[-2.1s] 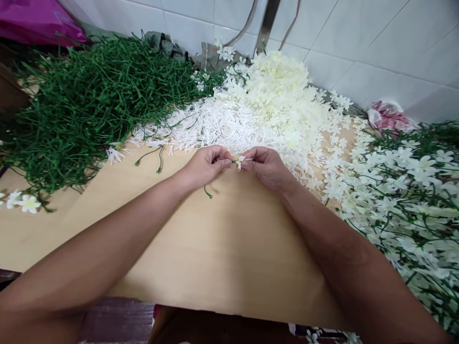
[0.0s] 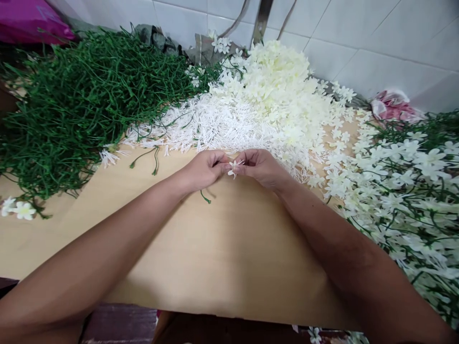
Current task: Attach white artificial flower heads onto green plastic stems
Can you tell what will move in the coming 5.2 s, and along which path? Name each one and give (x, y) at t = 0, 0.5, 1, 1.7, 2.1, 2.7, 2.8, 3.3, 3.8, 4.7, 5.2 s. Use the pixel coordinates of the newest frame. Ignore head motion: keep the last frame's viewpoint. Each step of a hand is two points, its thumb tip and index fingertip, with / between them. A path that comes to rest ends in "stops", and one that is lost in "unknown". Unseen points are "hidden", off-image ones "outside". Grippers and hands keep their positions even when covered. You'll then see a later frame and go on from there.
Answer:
forked green plastic stem: (203, 192) (206, 192) (209, 193) (210, 193) (205, 192) (217, 189) (222, 188) (202, 193) stops
small white flower head: (235, 168) (235, 166) (235, 166) (232, 167) (229, 162) (238, 160) (238, 161) (238, 164) (237, 167) (231, 168) (228, 162)
left hand: (232, 167)/(228, 171) (231, 159)/(225, 166) (230, 160)/(225, 165) (229, 162)/(224, 166) (228, 159)/(225, 164) (236, 157)/(230, 170) (237, 158)/(228, 171) (246, 160)/(235, 174) (247, 162)/(231, 178) (239, 167)/(228, 176) (243, 161)/(229, 169)
right hand: (229, 177)/(237, 170) (232, 170)/(242, 166) (231, 170)/(242, 166) (228, 173)/(241, 168) (226, 170)/(236, 163) (239, 161)/(240, 157) (238, 162)/(239, 158) (238, 165)/(238, 165) (237, 172)/(239, 167) (228, 176)/(237, 170) (225, 167)/(235, 163)

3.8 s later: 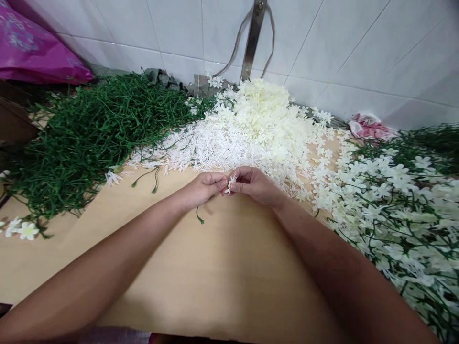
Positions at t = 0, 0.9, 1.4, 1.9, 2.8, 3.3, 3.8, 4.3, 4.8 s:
forked green plastic stem: (199, 209) (200, 210) (201, 208) (221, 182) (229, 220) stops
small white flower head: (230, 184) (226, 185) (222, 179) (245, 177) (247, 196) stops
left hand: (237, 181)/(224, 194) (231, 185)/(222, 193) (234, 179)/(223, 186) (212, 167)/(215, 166) (230, 198)/(230, 204) (260, 151)/(257, 146) (241, 138)/(241, 138) (265, 146)/(267, 149) (248, 144)/(243, 141)
right hand: (229, 189)/(232, 185) (221, 193)/(230, 187) (219, 185)/(228, 180) (247, 173)/(249, 181) (259, 146)/(258, 151) (259, 148)/(257, 143) (275, 139)/(276, 136) (291, 125)/(292, 125) (259, 140)/(265, 141)

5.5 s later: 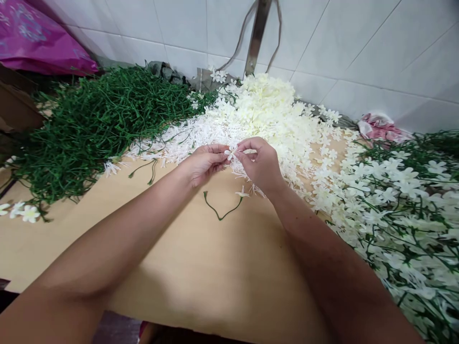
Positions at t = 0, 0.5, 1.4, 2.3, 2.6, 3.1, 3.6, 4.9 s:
forked green plastic stem: (220, 217) (220, 217) (215, 215) (193, 201) (193, 201) (188, 204) (193, 208) (203, 203)
small white flower head: (242, 193) (242, 193) (242, 209) (206, 214) (207, 214) (200, 216) (204, 218) (218, 208)
small white flower head: (232, 153) (232, 154) (221, 171) (219, 171) (216, 173) (215, 176) stops
left hand: (230, 157)/(228, 150) (232, 158)/(230, 156) (212, 194)/(208, 195) (216, 173)/(208, 175) (215, 173)/(208, 175) (212, 176)/(207, 177) (210, 181)/(209, 181) (211, 176)/(205, 187)
right hand: (238, 153)/(238, 153) (236, 155)/(236, 159) (215, 170)/(225, 169) (216, 169)/(223, 169) (213, 174)/(220, 173) (213, 178)/(218, 179) stops

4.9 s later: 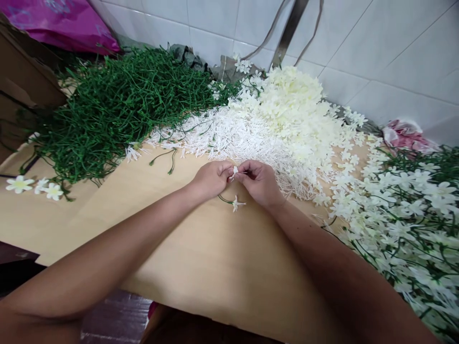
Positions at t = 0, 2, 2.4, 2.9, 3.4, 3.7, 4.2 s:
forked green plastic stem: (165, 155) (215, 164) (235, 176) (232, 204) (223, 204) stops
left hand: (232, 171)/(225, 180) (235, 157)/(233, 151) (238, 158)/(232, 163) (244, 190)/(241, 197) (243, 153)/(245, 154) (245, 113)/(242, 109) (243, 114)/(239, 115)
right hand: (235, 175)/(238, 176) (195, 131)/(195, 135) (243, 162)/(248, 162) (253, 143)/(253, 139) (280, 133)/(282, 124) (287, 132)/(279, 130) (286, 128)/(283, 131)

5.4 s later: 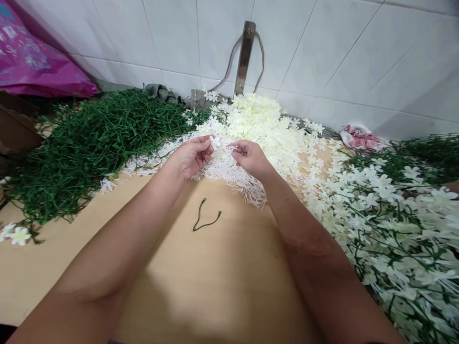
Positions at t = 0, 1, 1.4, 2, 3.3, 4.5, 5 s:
left hand: (213, 142)/(213, 138) (224, 144)/(220, 145) (223, 144)/(221, 146) (221, 146)/(218, 143) (225, 149)/(222, 141) (226, 145)/(217, 146) (226, 145)/(217, 147)
right hand: (230, 154)/(225, 150) (223, 150)/(227, 151) (224, 149)/(227, 150) (222, 148)/(224, 149) (225, 147)/(231, 147) (224, 141)/(227, 142) (219, 143)/(228, 147)

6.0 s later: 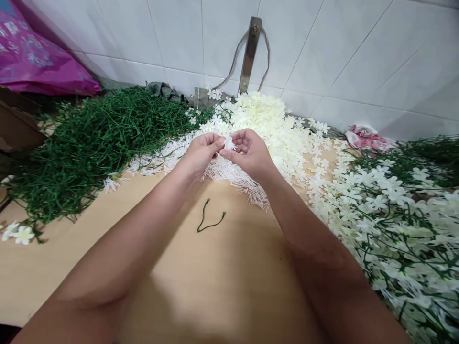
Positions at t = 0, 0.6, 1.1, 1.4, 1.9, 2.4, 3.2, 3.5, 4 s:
forked green plastic stem: (205, 225) (205, 225) (205, 214) (199, 205) (199, 207) (197, 206) (197, 209) (198, 213) (198, 209)
small white flower head: (229, 143) (233, 148) (225, 184) (222, 189) (219, 191) (217, 191) (214, 196) (214, 198) (217, 193)
left hand: (230, 140)/(222, 146) (219, 157)/(213, 163) (212, 197)/(208, 200) (214, 194)/(208, 195) (213, 192)/(210, 197) (213, 192)/(208, 194) (213, 196)/(209, 198) (216, 200)/(209, 202) (215, 194)/(215, 197)
right hand: (216, 153)/(232, 141) (223, 146)/(232, 148) (216, 182)/(224, 183) (219, 189)/(223, 189) (215, 191)/(221, 192) (210, 194)/(219, 191) (205, 200)/(218, 196) (206, 203)/(218, 200) (216, 195)/(221, 193)

